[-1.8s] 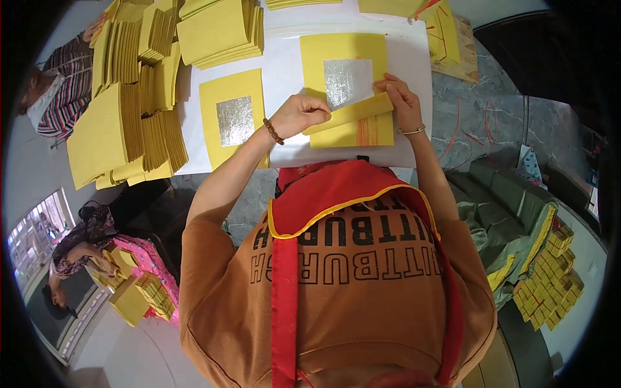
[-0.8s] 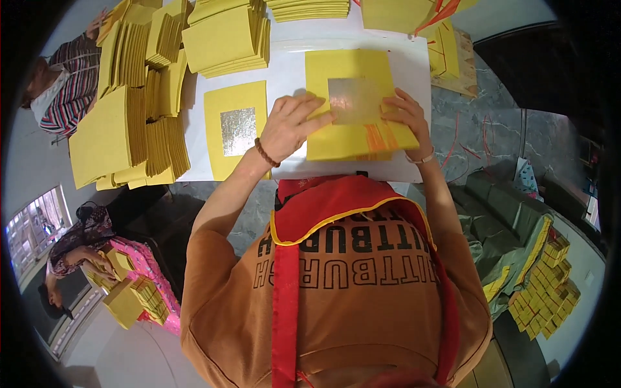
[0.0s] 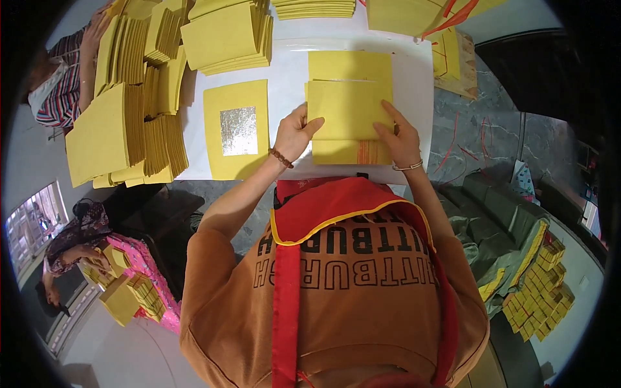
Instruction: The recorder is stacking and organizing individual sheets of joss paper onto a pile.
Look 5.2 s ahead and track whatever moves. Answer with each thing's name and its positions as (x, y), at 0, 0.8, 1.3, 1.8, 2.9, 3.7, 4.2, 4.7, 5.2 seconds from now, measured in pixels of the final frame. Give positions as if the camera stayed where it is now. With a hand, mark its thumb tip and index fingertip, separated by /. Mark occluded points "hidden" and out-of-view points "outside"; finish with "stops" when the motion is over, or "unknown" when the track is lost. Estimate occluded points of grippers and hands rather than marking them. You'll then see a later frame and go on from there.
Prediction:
yellow joss paper sheet with silver foil: (349, 111) (351, 108) (352, 104) (346, 76) (238, 43) (219, 35) stops
yellow joss paper sheet with silver foil: (350, 66) (350, 66) (350, 66) (350, 66) (350, 66) (352, 104) stops
left hand: (321, 120)/(322, 111) (357, 131)/(364, 106) (359, 141)/(364, 110) (316, 106)/(337, 84) (231, 67)/(243, 33) (339, 160)/(350, 140) (339, 138)/(337, 135) (334, 128)/(333, 129) (319, 140)/(335, 116)
right hand: (376, 127)/(384, 103) (375, 121)/(382, 100) (359, 156)/(367, 126) (432, 116)/(422, 106) (407, 121)/(405, 113) (379, 124)/(378, 118) (393, 112)/(379, 116) (394, 117)/(383, 115) (384, 130)/(383, 122)

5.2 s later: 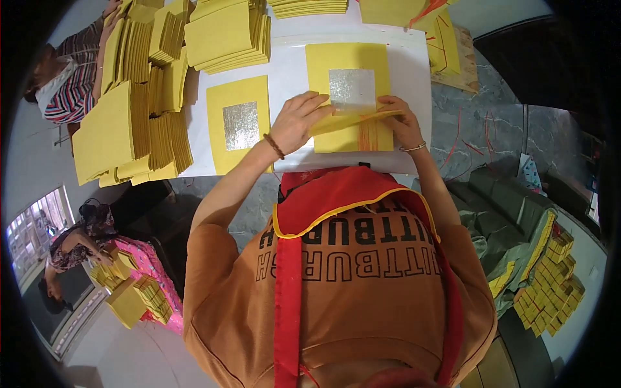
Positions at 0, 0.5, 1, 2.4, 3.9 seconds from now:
yellow joss paper sheet with silver foil: (350, 94) (349, 106) (346, 99) (340, 86) (232, 40)
left hand: (319, 131)/(333, 107) (323, 126)/(312, 130) (320, 106)/(319, 109) (353, 125)/(363, 101) (230, 64)/(234, 30)
right hand: (383, 120)/(381, 112) (383, 132)/(382, 123) (378, 107)/(385, 93) (371, 121)/(375, 98) (398, 113)/(394, 106)

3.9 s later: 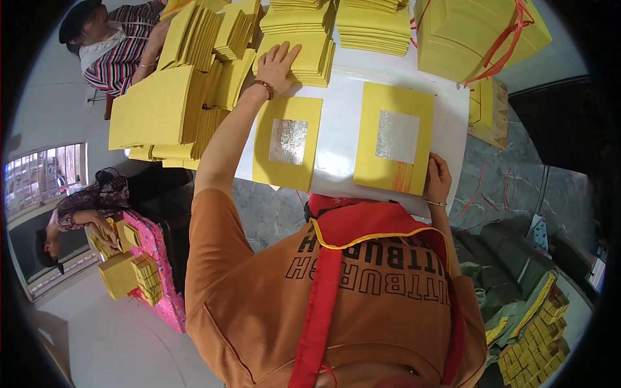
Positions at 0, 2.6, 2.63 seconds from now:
left hand: (288, 77)/(299, 45) (378, 157)/(376, 157) (378, 158)/(377, 158)
right hand: (432, 161)/(430, 154) (425, 159)/(419, 149) (421, 161)/(418, 149)

